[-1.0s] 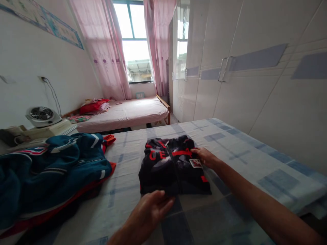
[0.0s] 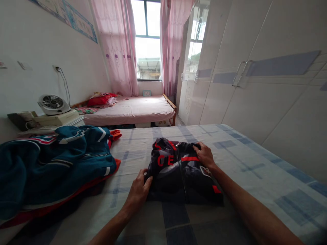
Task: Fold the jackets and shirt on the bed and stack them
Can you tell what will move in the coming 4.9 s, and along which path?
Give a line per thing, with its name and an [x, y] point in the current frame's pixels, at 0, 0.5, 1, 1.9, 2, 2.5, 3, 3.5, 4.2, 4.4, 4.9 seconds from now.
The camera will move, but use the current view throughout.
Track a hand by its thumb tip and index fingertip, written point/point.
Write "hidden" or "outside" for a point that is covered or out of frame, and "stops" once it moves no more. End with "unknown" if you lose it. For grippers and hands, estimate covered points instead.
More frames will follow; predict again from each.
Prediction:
black camouflage jacket with red trim: [180, 170] [181, 171] [184, 174] [178, 171] [177, 171] [175, 170] [178, 170] [179, 174] [182, 177] stops
left hand: [152, 175]/[152, 168] [169, 177]/[167, 160] [179, 176]/[184, 163] [162, 152]/[163, 146] [155, 146]/[154, 140] [153, 144]/[153, 145] [153, 144]/[152, 142] [162, 149]/[163, 139] [175, 167]/[175, 154] stops
right hand: [193, 146]/[193, 145] [197, 138]/[196, 134] [194, 146]/[193, 147] [164, 135]/[169, 141] [161, 136]/[167, 141] [172, 130]/[174, 132] [167, 137]/[165, 137] [179, 136]/[180, 138] [183, 146]/[179, 145] [182, 146]/[179, 148] [185, 141]/[184, 144]

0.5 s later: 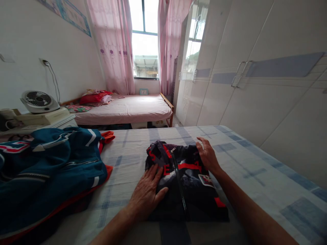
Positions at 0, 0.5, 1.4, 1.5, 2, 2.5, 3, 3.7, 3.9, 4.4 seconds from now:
black camouflage jacket with red trim: [181, 180] [185, 183] [178, 181] [177, 180] [174, 179] [178, 179] [179, 183] [182, 185] stops
left hand: [168, 188]/[165, 167] [179, 186]/[185, 170] [160, 158]/[161, 151] [153, 151]/[151, 144] [150, 149]/[150, 150] [150, 149]/[149, 146] [160, 155]/[161, 144] [174, 174]/[174, 159] stops
right hand: [198, 142]/[197, 137] [195, 151]/[194, 152] [163, 138]/[168, 145] [159, 139]/[166, 144] [172, 133]/[173, 135] [166, 141]/[163, 140] [178, 139]/[179, 141] [183, 150]/[178, 149] [182, 150]/[179, 152] [185, 145]/[184, 148]

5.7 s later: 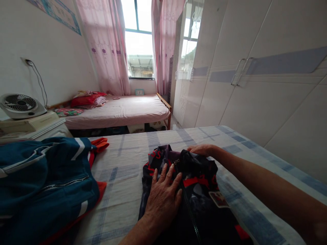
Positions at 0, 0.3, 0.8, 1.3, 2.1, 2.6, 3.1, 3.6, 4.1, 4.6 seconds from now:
black camouflage jacket with red trim: [189, 199] [189, 198] [190, 199] [193, 202] [215, 232] [194, 234] [195, 231] outside outside outside
left hand: [180, 189]/[183, 173] [181, 189]/[185, 174] [181, 189]/[185, 174] [181, 188]/[185, 174] [179, 219]/[184, 201] [149, 209]/[146, 212] [159, 203]/[156, 183] outside/[169, 219] outside/[144, 207] [151, 235]/[144, 198]
right hand: [186, 157]/[187, 160] [181, 148]/[181, 149] [176, 147]/[176, 147] [182, 161]/[178, 154] [198, 152]/[198, 149] [164, 174]/[158, 163] [172, 173]/[168, 163] [230, 216]/[216, 196] [212, 171]/[214, 161] [212, 160]/[208, 161]

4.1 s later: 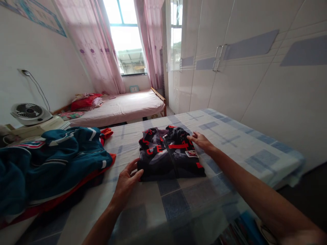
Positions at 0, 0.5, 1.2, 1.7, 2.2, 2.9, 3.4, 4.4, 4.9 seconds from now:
black camouflage jacket with red trim: [170, 153] [171, 152] [171, 153] [170, 146] [180, 143] [216, 91] [217, 119] [218, 124] [218, 124]
teal varsity jacket with letter A: [54, 163] [54, 163] [54, 163] [54, 163] [54, 163] [54, 163] [54, 163] [54, 163] [14, 173]
left hand: [146, 168]/[142, 158] [145, 165]/[141, 154] [159, 183]/[167, 164] [158, 162]/[166, 148] [153, 160]/[156, 148] [147, 160]/[149, 154] [148, 162]/[150, 157] [106, 156]/[106, 145] [4, 175]/[7, 164]
right hand: [188, 136]/[192, 132] [187, 130]/[186, 131] [171, 143]/[170, 137] [182, 176]/[173, 175] [186, 147]/[185, 145] [230, 93]/[230, 91] [223, 132]/[227, 126] unknown

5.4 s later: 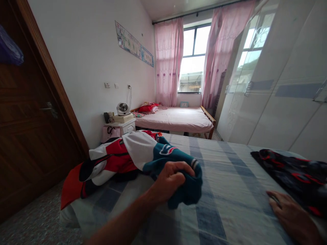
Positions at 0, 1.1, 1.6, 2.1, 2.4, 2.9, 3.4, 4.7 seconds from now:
teal varsity jacket with letter A: [166, 167] [183, 200] [192, 169] [213, 190] [215, 190] [178, 212] [174, 209] [206, 200]
right hand: [270, 197]/[264, 193] [196, 167]/[188, 157] [285, 179]/[282, 180] [267, 200]/[261, 196] [263, 195]/[260, 195] [252, 196]/[243, 202] [201, 174]/[198, 166] [258, 176]/[250, 164]

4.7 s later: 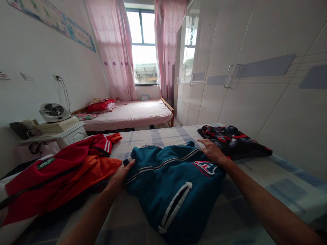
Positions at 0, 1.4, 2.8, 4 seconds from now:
teal varsity jacket with letter A: [171, 184] [161, 159] [155, 169] [158, 172]
left hand: [137, 161]/[138, 161] [121, 147]/[117, 141] [118, 168]/[119, 164] [128, 151]/[128, 151]
right hand: [202, 147]/[197, 140] [202, 130]/[202, 126] [197, 158]/[193, 159] [200, 152]/[200, 149]

